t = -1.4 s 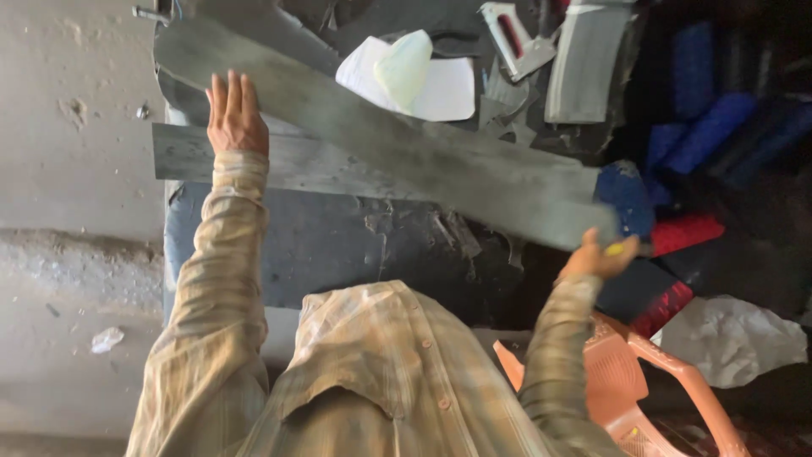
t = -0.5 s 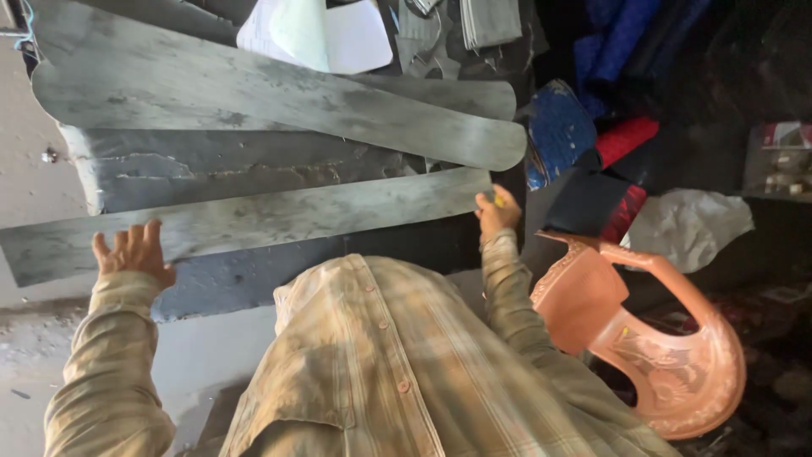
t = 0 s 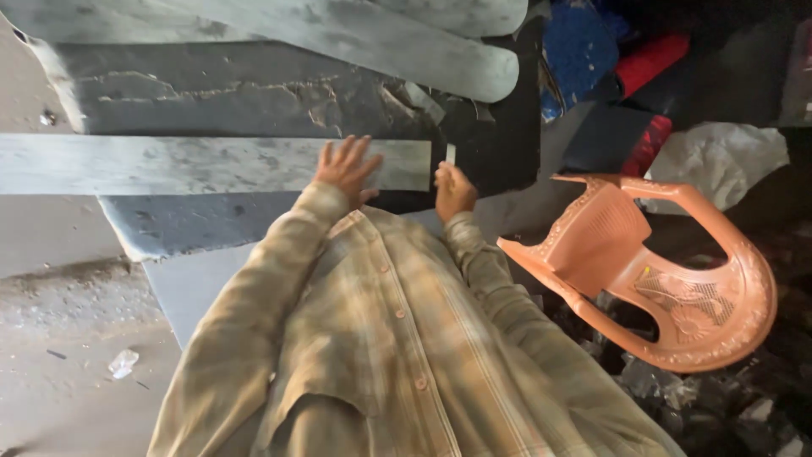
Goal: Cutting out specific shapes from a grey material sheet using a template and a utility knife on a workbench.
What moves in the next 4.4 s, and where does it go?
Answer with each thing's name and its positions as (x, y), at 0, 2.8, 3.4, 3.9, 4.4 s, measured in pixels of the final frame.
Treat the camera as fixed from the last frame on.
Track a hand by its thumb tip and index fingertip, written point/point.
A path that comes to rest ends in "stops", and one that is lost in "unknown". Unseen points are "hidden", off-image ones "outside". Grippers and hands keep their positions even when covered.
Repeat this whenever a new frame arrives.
long grey strip, initially square-ended: (178, 164) hidden (301, 157) (292, 167) (291, 168)
utility blade with yellow grip: (450, 160) hidden (456, 141) hidden hidden
right hand: (433, 175)/(442, 165) (467, 122)/(464, 125) (456, 164)/(462, 137) (428, 182)/(444, 159) (403, 195)/(429, 178)

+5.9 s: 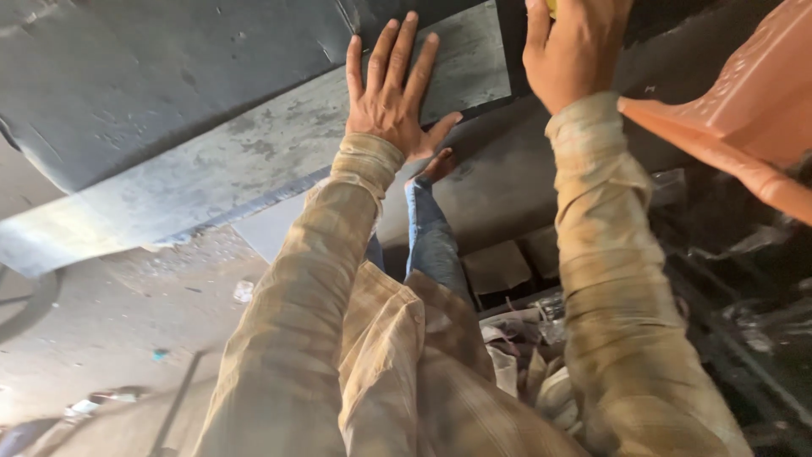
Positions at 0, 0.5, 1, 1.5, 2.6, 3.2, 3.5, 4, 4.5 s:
long grey strip, initially square-ended: (228, 165) (171, 225) (339, 308) (275, 306) (276, 291) (349, 264) (363, 284) (379, 272) (373, 283)
left hand: (455, 120)/(433, 34) (426, 169)/(396, 76) (399, 332)/(406, 244) (337, 228)/(307, 170) (319, 208)/(291, 174) (360, 188)/(331, 155) (374, 187)/(340, 158) (374, 202)/(342, 170) (371, 236)/(314, 134)

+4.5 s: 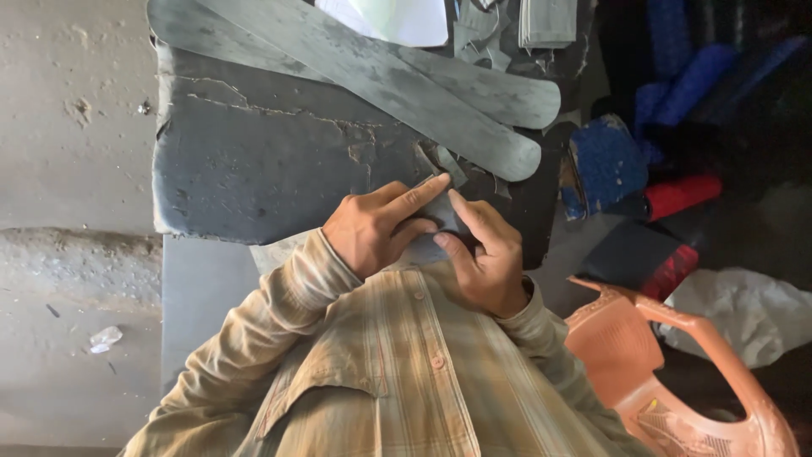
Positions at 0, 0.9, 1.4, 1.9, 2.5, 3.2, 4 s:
long grey strip, initially square-ended: (419, 251) (421, 239) (419, 256) (420, 241) (299, 268) (217, 240) (366, 211)
curved grey offcut: hidden hidden hidden (440, 201) (447, 183) (448, 174) (453, 194)
left hand: (430, 228)/(441, 175) (431, 231)/(417, 190) (425, 241)/(427, 194) (430, 228)/(416, 200) (439, 221)/(424, 221) (439, 236)/(428, 241) (383, 144)/(342, 165)
right hand: (438, 234)/(451, 192) (449, 233)/(452, 206) (436, 233)/(432, 196) (451, 219)/(453, 194) (458, 189)/(459, 211) (468, 185)/(458, 206) (465, 211)/(479, 211)

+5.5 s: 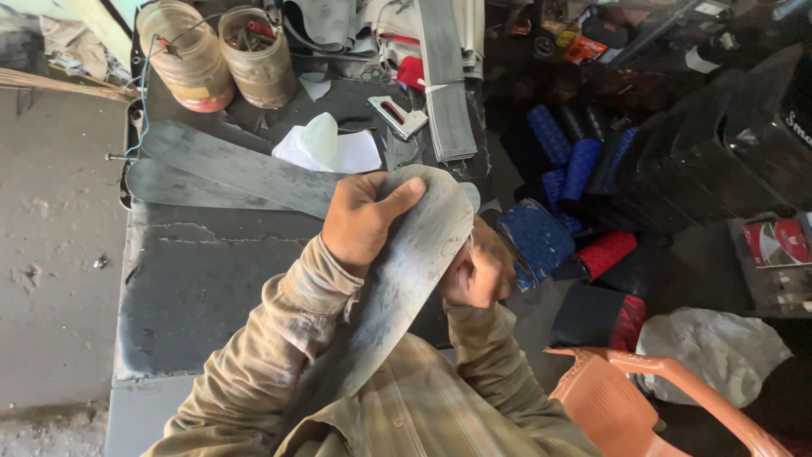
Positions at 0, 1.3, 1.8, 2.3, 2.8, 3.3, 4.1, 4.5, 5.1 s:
long grey strip, initially square-ended: (381, 311) (391, 350) (388, 346) (357, 311) (217, 361) (222, 363) (367, 300) (367, 301) (357, 303)
utility blade with yellow grip: (467, 248) hidden hidden (470, 189) (422, 203) (541, 180) (464, 272) (465, 264) (467, 242)
left hand: (420, 183)/(428, 196) (456, 260)/(446, 269) (458, 272)/(447, 261) (417, 228)/(389, 234) (419, 234)/(394, 245) (401, 239)/(378, 255) (402, 228)/(399, 176) (398, 224)/(401, 172) (403, 227)/(408, 184)
right hand: (462, 232)/(479, 233) (461, 235)/(492, 224) (498, 217)/(507, 215) (474, 202)/(481, 206) (449, 219)/(442, 199) (545, 181)/(547, 181) (467, 256)/(463, 255) (474, 250)/(481, 243) (463, 225)/(471, 222)

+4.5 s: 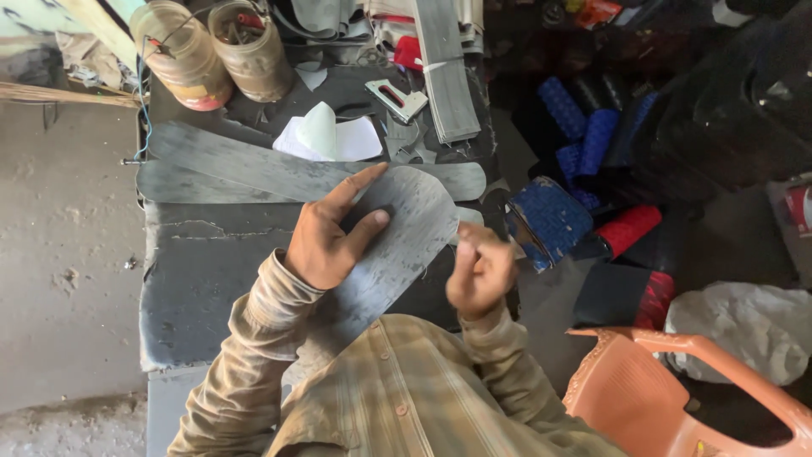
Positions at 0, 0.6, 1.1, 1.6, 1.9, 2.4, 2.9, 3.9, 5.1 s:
long grey strip, initially square-ended: (355, 298) (348, 299) (354, 312) (386, 294) (405, 277) (406, 248) (94, 268) (251, 342) (271, 324)
utility blade with yellow grip: (464, 249) (455, 230) (505, 243) (589, 195) (648, 180) (622, 214) (507, 241) (442, 284) (397, 247)
left hand: (382, 217)/(381, 162) (388, 219)/(393, 173) (397, 228)/(401, 176) (346, 320)/(337, 292) (277, 322)/(257, 296) (211, 276)/(218, 260) (203, 196)/(208, 202) (395, 305)/(379, 270) (397, 296)/(382, 257)
right hand: (466, 236)/(473, 229) (450, 212)/(458, 209) (501, 216)/(498, 213) (600, 174)/(594, 174) (655, 174)/(651, 180) (608, 236)/(600, 239) (507, 238)/(504, 242) (444, 286)/(442, 280) (413, 250)/(395, 242)

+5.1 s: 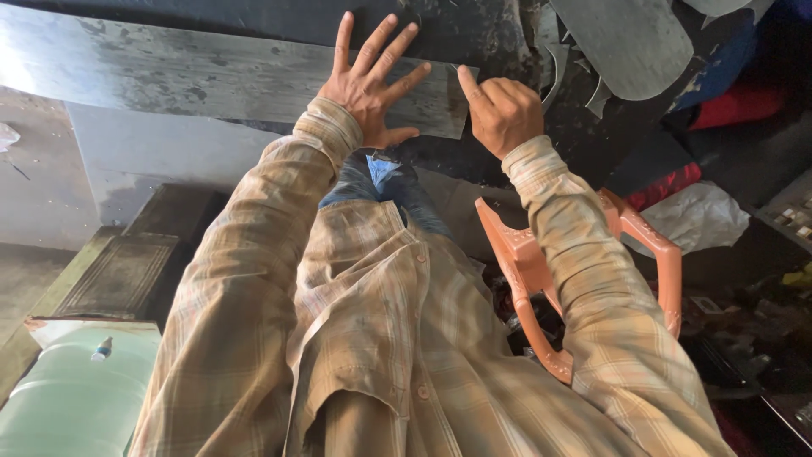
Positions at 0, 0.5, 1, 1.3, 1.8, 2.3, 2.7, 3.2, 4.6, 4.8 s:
long grey strip, initially square-ended: (209, 76) (213, 69) (227, 81) (231, 84) (247, 88) (263, 90) (228, 82) (199, 78) (358, 164) (353, 160)
utility blade with yellow grip: (459, 71) hidden hidden hidden hidden (433, 150) (485, 118) (501, 102) hidden hidden
left hand: (414, 138)/(426, 69) (411, 136)/(426, 65) (416, 132)/(425, 60) (414, 128)/(426, 57) (413, 135)/(425, 65) (418, 140)/(431, 70) (409, 148)/(424, 61) (421, 149)/(418, 61) (445, 119)/(418, 96) (443, 118)/(436, 97)
right hand: (478, 92)/(463, 65) (481, 104)/(470, 77) (467, 124)/(470, 94) (453, 132)/(468, 102) (417, 152)/(445, 135) (430, 159)/(444, 147) (488, 129)/(491, 122) (462, 146)/(453, 147) (453, 130)/(484, 125) (457, 126)/(500, 91)

